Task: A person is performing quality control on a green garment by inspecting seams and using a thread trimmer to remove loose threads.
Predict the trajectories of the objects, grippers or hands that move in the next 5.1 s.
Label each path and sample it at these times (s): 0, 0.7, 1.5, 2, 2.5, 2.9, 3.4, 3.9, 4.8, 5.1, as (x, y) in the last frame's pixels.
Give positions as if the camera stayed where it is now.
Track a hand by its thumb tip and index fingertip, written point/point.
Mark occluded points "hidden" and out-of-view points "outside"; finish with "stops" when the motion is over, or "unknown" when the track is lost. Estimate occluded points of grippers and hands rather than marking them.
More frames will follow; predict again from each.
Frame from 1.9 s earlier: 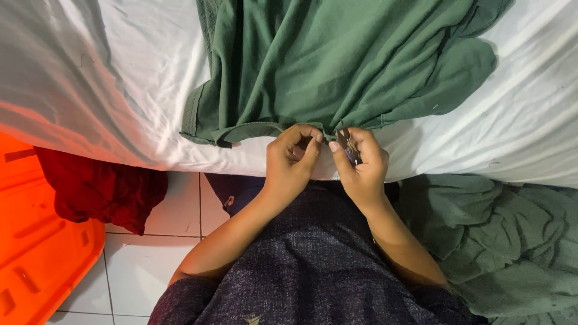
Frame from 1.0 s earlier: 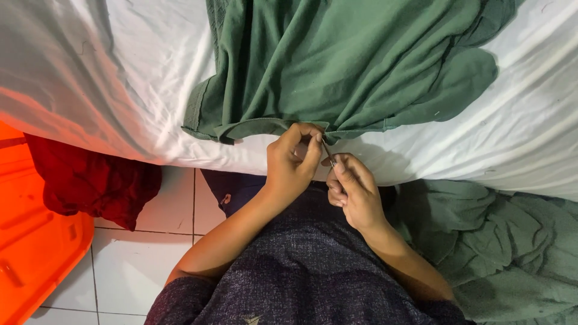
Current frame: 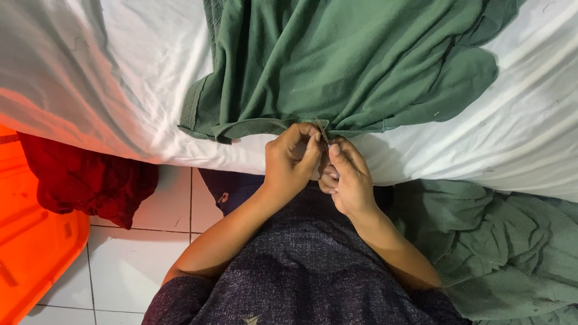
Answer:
thread trimmer with purple handle: (327, 144) (330, 156) (329, 158) (329, 153) (327, 146) (331, 145) (362, 157) (362, 150) (349, 166) (332, 159)
left hand: (315, 136)/(318, 139) (314, 136)/(318, 137) (312, 136)/(317, 139) (317, 136)/(320, 143) (316, 138)/(319, 143) (315, 139)/(318, 143) (315, 142)/(316, 149) (329, 155)/(324, 142) (321, 137)/(324, 141) (323, 137)/(326, 142)
right hand: (335, 144)/(327, 157) (335, 145)/(330, 163) (334, 149)/(328, 164) (335, 150)/(324, 163) (333, 149)/(327, 166) (340, 149)/(327, 161) (339, 154)/(352, 134) (343, 146)/(339, 144) (353, 169)/(333, 165) (341, 166)/(321, 176)

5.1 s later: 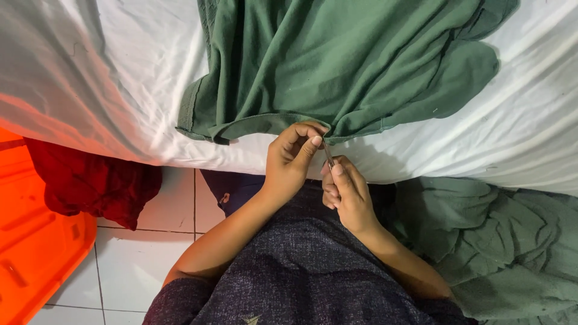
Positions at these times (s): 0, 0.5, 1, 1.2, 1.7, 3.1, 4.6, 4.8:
thread trimmer with purple handle: (330, 158) (327, 151) (323, 148) (322, 147) (324, 149) (366, 154) (327, 163) (324, 154)
left hand: (319, 136)/(322, 141) (317, 135)/(321, 142) (316, 137)/(318, 148) (315, 137)/(317, 150) (314, 140)/(316, 153) (319, 175)/(310, 176) (313, 138)/(316, 144) (314, 139)/(317, 147)
right hand: (339, 165)/(319, 175) (333, 154)/(317, 164) (326, 152)/(318, 167) (328, 152)/(317, 165) (331, 154)/(318, 165) (347, 149)/(346, 145) (335, 163)/(316, 178) (331, 156)/(318, 180)

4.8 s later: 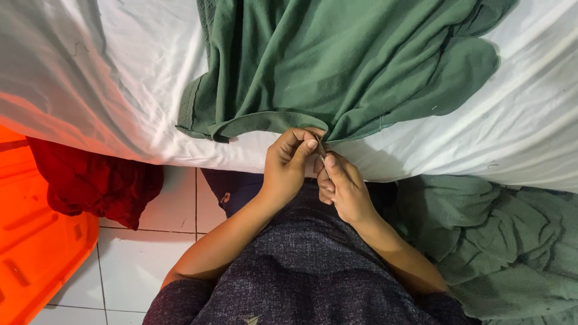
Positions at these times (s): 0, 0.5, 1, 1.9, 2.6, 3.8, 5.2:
thread trimmer with purple handle: (323, 152) (325, 151) (362, 165) (361, 155) (361, 154) (329, 158) (323, 148)
left hand: (313, 137)/(317, 145) (313, 141)/(315, 151) (306, 139)/(312, 155) (329, 142)/(333, 140) (320, 137)/(323, 143) (317, 135)/(322, 142) (314, 137)/(317, 149)
right hand: (330, 154)/(318, 177) (332, 154)/(319, 171) (370, 164)/(345, 157) (344, 150)/(342, 151) (346, 150)/(344, 149) (337, 170)/(320, 177) (326, 153)/(317, 164)

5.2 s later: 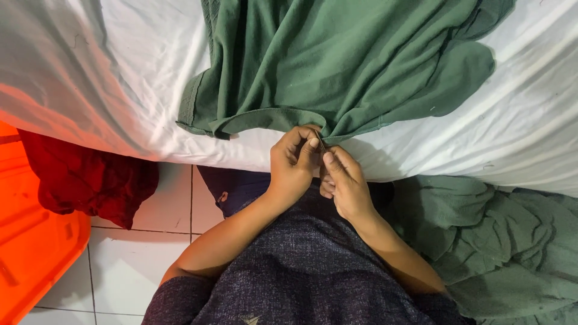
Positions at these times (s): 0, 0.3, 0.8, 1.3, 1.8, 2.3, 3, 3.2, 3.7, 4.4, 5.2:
green shirt: (337, 61) (337, 62) (337, 61) (339, 53) (354, 27) (345, 36) (345, 44) (345, 45) (341, 45) (338, 48) (335, 48)
thread trimmer with purple handle: (323, 147) (323, 146) (355, 170) (403, 129) (410, 142) (409, 141) (404, 120) (367, 142) (363, 127) (368, 146) (350, 123)
left hand: (315, 135)/(318, 147) (316, 136)/(319, 147) (307, 148)/(310, 159) (317, 136)/(318, 124) (244, 80)/(238, 78) (327, 111)/(327, 103) (323, 109)/(320, 128) (323, 110)/(322, 129) (319, 118)/(329, 124) (290, 127)/(316, 88) (315, 126)/(321, 90)
right hand: (326, 152)/(318, 163) (327, 149)/(322, 163) (365, 168)/(343, 162) (397, 121)/(399, 117) (391, 125)/(397, 132) (399, 131)/(395, 132) (395, 106)/(402, 109) (353, 125)/(359, 126) (349, 112)/(346, 120) (350, 135)/(353, 124) (331, 114)/(332, 118)

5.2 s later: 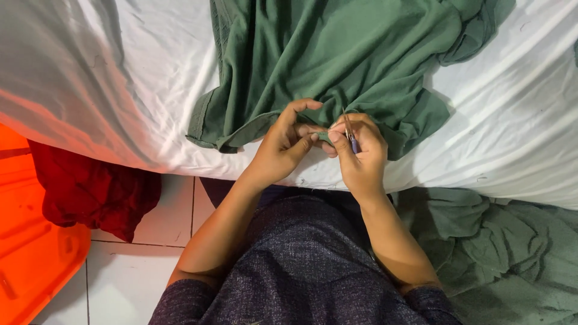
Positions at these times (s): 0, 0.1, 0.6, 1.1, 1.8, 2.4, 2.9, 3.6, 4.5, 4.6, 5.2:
thread trimmer with purple handle: (350, 135) (352, 133) (359, 141) (350, 137) (357, 152) (328, 154) (324, 148) (321, 145) (323, 143) (330, 148) (363, 154)
left hand: (318, 139)/(323, 106) (317, 138)/(326, 113) (312, 134)/(319, 116) (313, 135)/(309, 133) (313, 134)/(316, 136) (315, 138)/(318, 139) (311, 136)/(313, 139) (307, 138)/(310, 142) (309, 141)/(313, 147) (307, 141)/(312, 146) (313, 151)/(309, 155)
right hand: (332, 128)/(333, 131) (335, 127)/(335, 131) (341, 129)/(344, 127) (333, 133)/(338, 131) (344, 147)/(346, 138) (337, 156)/(319, 160) (332, 149)/(318, 161) (326, 147)/(318, 157) (332, 145)/(321, 159) (336, 145)/(324, 155) (345, 148)/(345, 135)

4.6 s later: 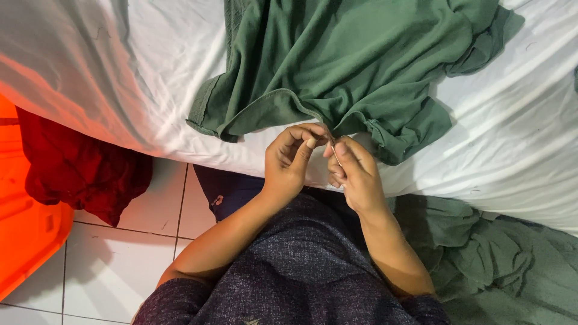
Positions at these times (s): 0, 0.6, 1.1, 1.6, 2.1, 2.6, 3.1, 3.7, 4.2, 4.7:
thread trimmer with purple handle: (333, 146) (365, 155) (349, 149) (355, 151) (377, 161) (408, 152) (384, 162) (385, 163) (389, 157) (384, 153)
left hand: (312, 137)/(316, 142) (316, 147)/(312, 151) (317, 142)/(317, 142) (315, 142)/(317, 145) (328, 140)/(313, 134) (303, 108)/(292, 104) (277, 104)/(278, 106) (321, 151)/(313, 149) (347, 141)/(352, 144) (349, 140)/(343, 135)
right hand: (340, 143)/(326, 153) (348, 148)/(350, 135) (335, 142)/(335, 139) (343, 144)/(340, 141) (361, 151)/(361, 152) (406, 132)/(403, 143) (384, 147)/(379, 159) (370, 144)/(376, 154) (371, 146)/(377, 147) (382, 140)/(386, 139)

